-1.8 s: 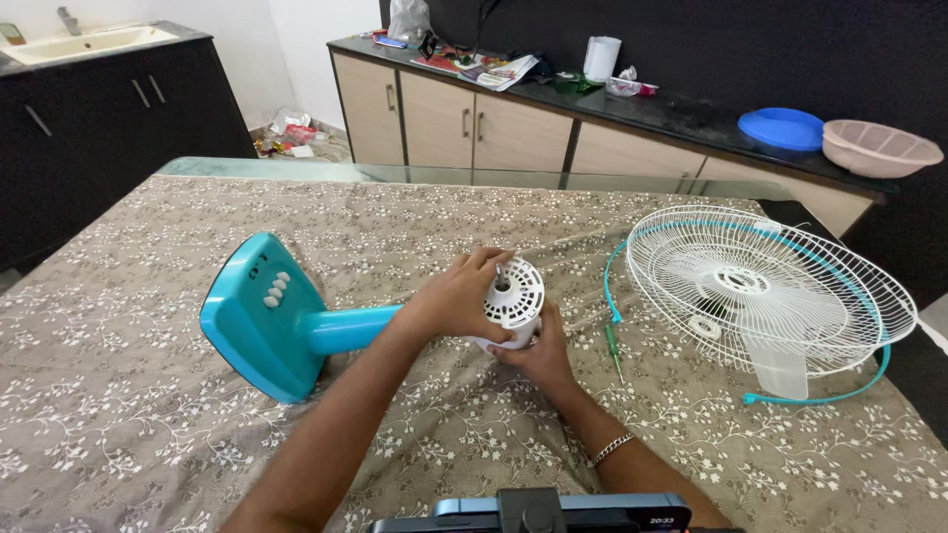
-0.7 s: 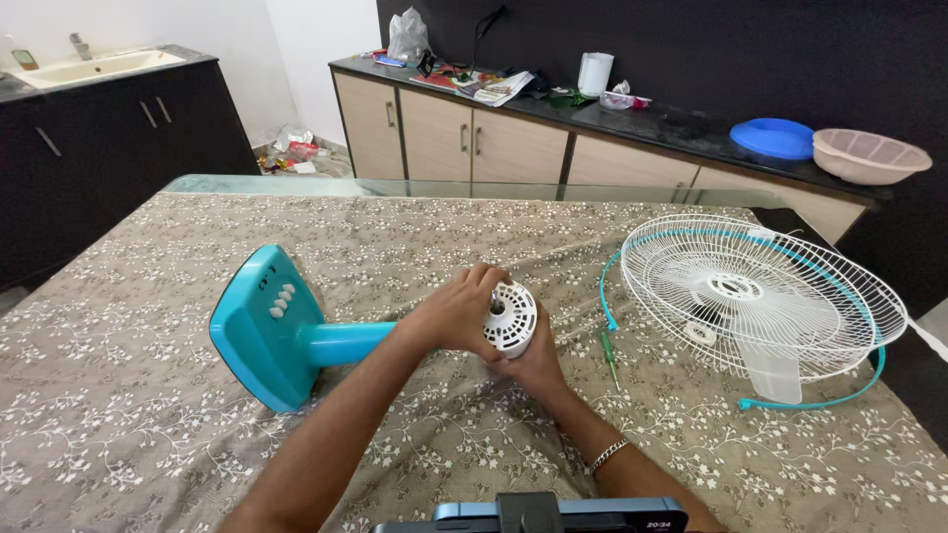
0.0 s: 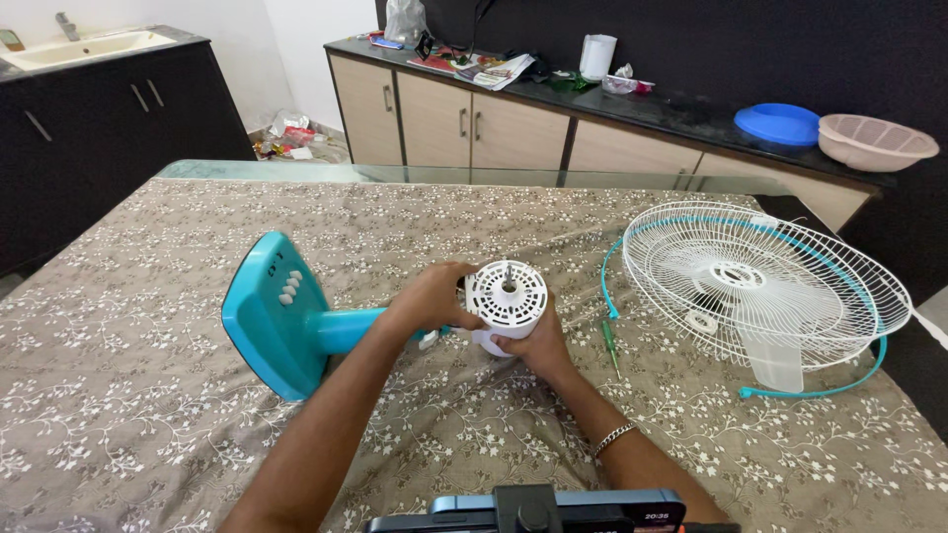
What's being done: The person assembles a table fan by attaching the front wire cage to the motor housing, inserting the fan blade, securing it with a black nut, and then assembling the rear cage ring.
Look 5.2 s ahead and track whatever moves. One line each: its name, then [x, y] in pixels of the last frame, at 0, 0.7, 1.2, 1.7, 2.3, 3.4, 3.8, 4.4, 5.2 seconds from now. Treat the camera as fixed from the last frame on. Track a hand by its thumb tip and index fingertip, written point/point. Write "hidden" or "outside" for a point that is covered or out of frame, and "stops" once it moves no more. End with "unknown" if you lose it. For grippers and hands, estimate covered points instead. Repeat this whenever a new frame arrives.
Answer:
left hand: [476, 327]/[475, 275] [486, 296]/[458, 291] [471, 278]/[472, 275] [466, 294]/[472, 274] [462, 294]/[467, 286] [468, 284]/[469, 274] [464, 290]/[463, 271] [508, 326]/[497, 243] [501, 326]/[487, 249]

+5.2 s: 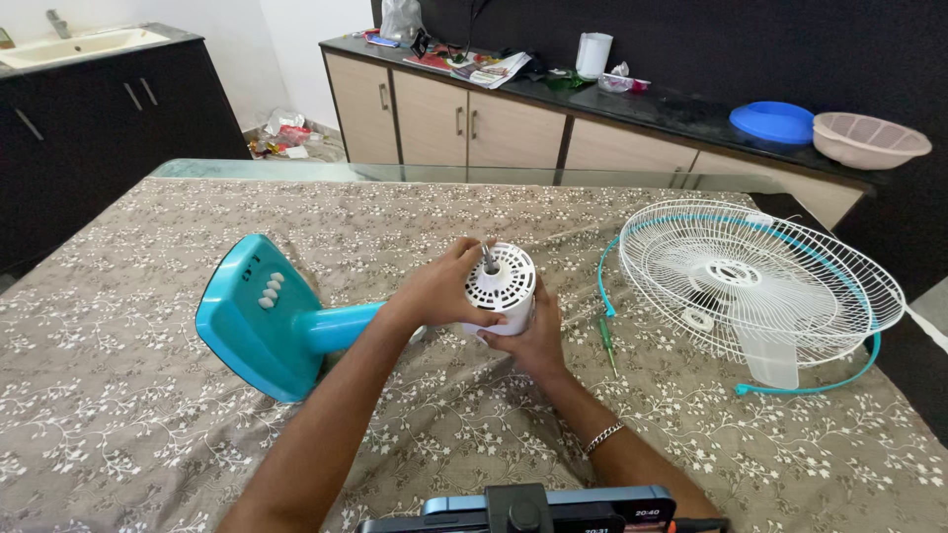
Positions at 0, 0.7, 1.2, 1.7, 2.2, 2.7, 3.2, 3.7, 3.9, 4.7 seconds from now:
left hand: [496, 325]/[481, 247] [467, 316]/[466, 262] [466, 313]/[467, 264] [492, 327]/[480, 249] [506, 327]/[493, 248] [501, 329]/[490, 249] [466, 319]/[469, 269] [466, 325]/[461, 273] [469, 342]/[467, 274] [482, 361]/[475, 268]

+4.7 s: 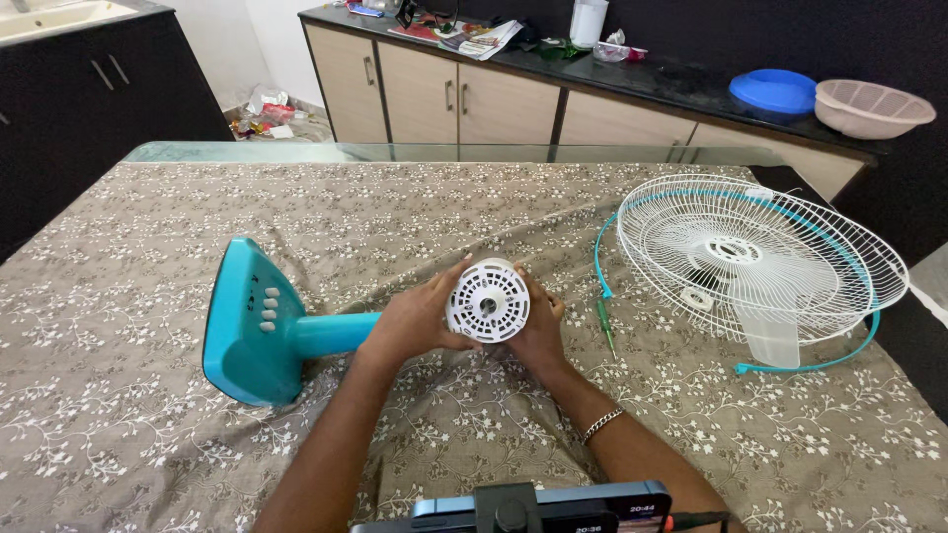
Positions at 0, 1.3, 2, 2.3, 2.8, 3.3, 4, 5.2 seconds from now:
teal table fan body with white motor: [336, 333] [344, 323] [343, 317] [342, 309] [343, 306] [345, 307] [335, 309] [332, 308]
white wire fan cage with perforated hub: [733, 252] [733, 252] [733, 252] [730, 252] [725, 236] [618, 178] [498, 250] [482, 257]
left hand: [476, 353]/[466, 257] [459, 313]/[444, 263] [459, 314]/[444, 266] [453, 315]/[441, 265] [454, 314]/[442, 266] [467, 296]/[447, 245] [460, 292]/[449, 249] [445, 294]/[431, 260]
right hand: [485, 327]/[524, 271] [563, 291]/[569, 269] [669, 314]/[690, 294] [700, 307]/[707, 297] [702, 292]/[711, 279] [635, 352]/[637, 354] [546, 420]/[539, 414] [550, 403]/[541, 395]

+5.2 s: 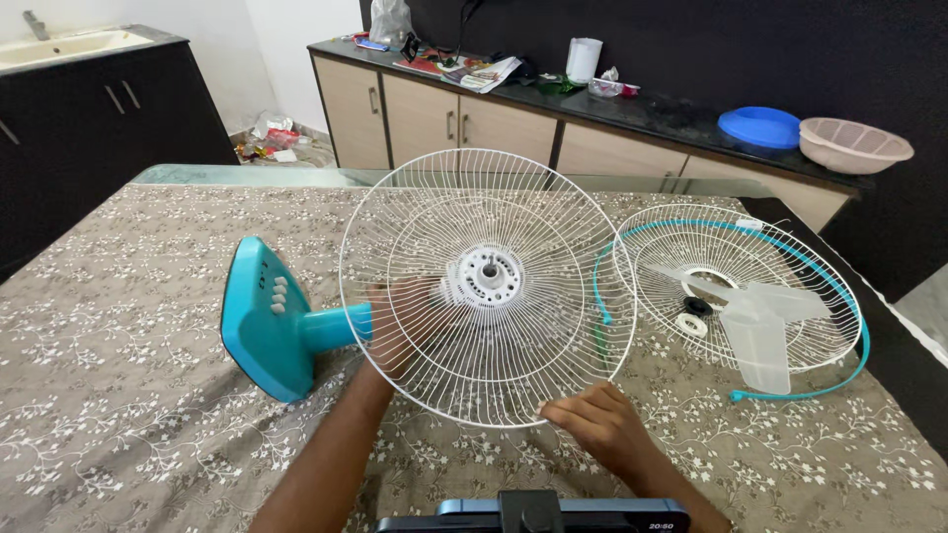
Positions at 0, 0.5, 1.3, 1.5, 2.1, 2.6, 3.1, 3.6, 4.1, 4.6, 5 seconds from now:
teal table fan body with white motor: [342, 324] [339, 326] [355, 327] [359, 324] [359, 323] [364, 324] [338, 329] stops
left hand: [452, 312]/[439, 279] [450, 309]/[433, 280] [325, 278]/[331, 263] [361, 266]/[344, 243] [356, 287]/[343, 257] [361, 296]/[350, 257] [478, 306]/[479, 268] [493, 293]/[492, 278] [495, 292]/[496, 281] [493, 290]/[495, 274] [491, 287]/[491, 270]
right hand: [556, 420]/[547, 411] [538, 312]/[546, 281] [492, 284]/[494, 274] [489, 284]/[489, 271] [486, 285]/[486, 278] [486, 286]/[486, 275] [486, 282]/[502, 271] [569, 256]/[618, 209] [613, 241]/[614, 243] [621, 220]/[611, 219] [667, 266]/[676, 264]

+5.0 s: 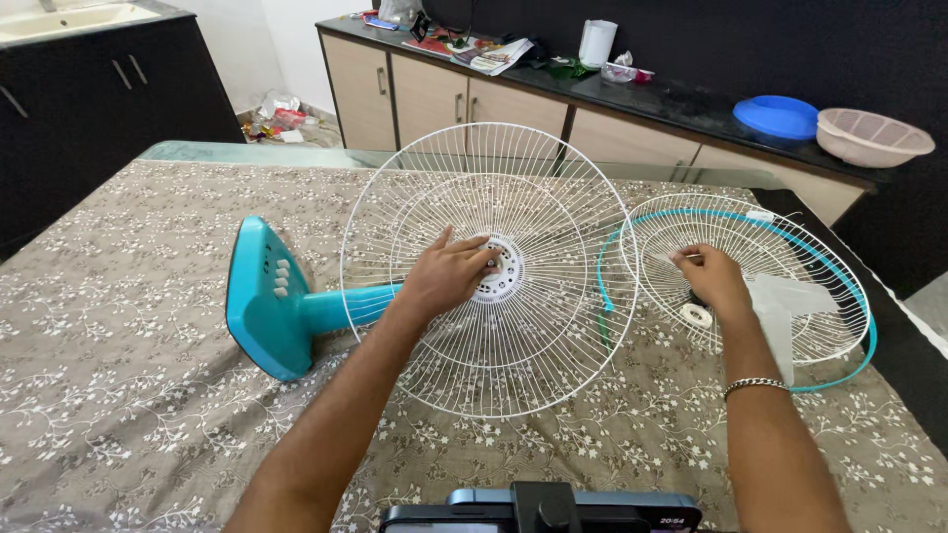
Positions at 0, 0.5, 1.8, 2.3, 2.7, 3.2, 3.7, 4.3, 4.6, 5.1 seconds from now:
white wire fan cage with perforated hub: [490, 268] [496, 265] [507, 285] stops
white plastic locking ring nut: [696, 315] [696, 315] [681, 227] [507, 266] [503, 273] stops
left hand: [496, 272]/[496, 255] [494, 264]/[495, 249] [510, 288]/[507, 270] [502, 290]/[499, 270] [499, 282]/[491, 248] [499, 296]/[494, 263] [512, 313]/[491, 265] [512, 304]/[493, 265] [506, 306]/[499, 263] [487, 284]/[498, 252]
right hand: [674, 257]/[683, 256] [695, 294]/[711, 294] [701, 224]/[698, 212] [522, 251]/[518, 244] [506, 267]/[509, 254] [503, 283]/[500, 272] [505, 277]/[500, 269] stops

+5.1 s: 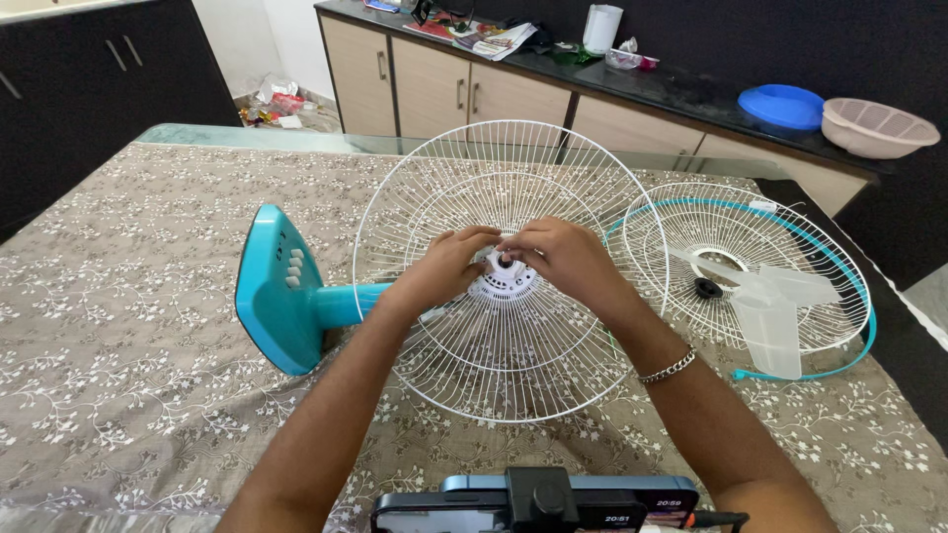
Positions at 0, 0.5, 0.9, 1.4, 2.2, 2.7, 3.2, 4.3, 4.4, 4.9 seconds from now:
left hand: [491, 270]/[502, 238] [514, 289]/[507, 240] [504, 316]/[502, 228] stops
right hand: [511, 260]/[505, 251] [512, 258]/[506, 251] [512, 260]/[506, 250] [511, 262]/[508, 252] [511, 287]/[504, 248] [511, 305]/[500, 242] [508, 293]/[508, 241] [502, 290]/[506, 235] [506, 281]/[520, 245] [511, 276]/[530, 255]

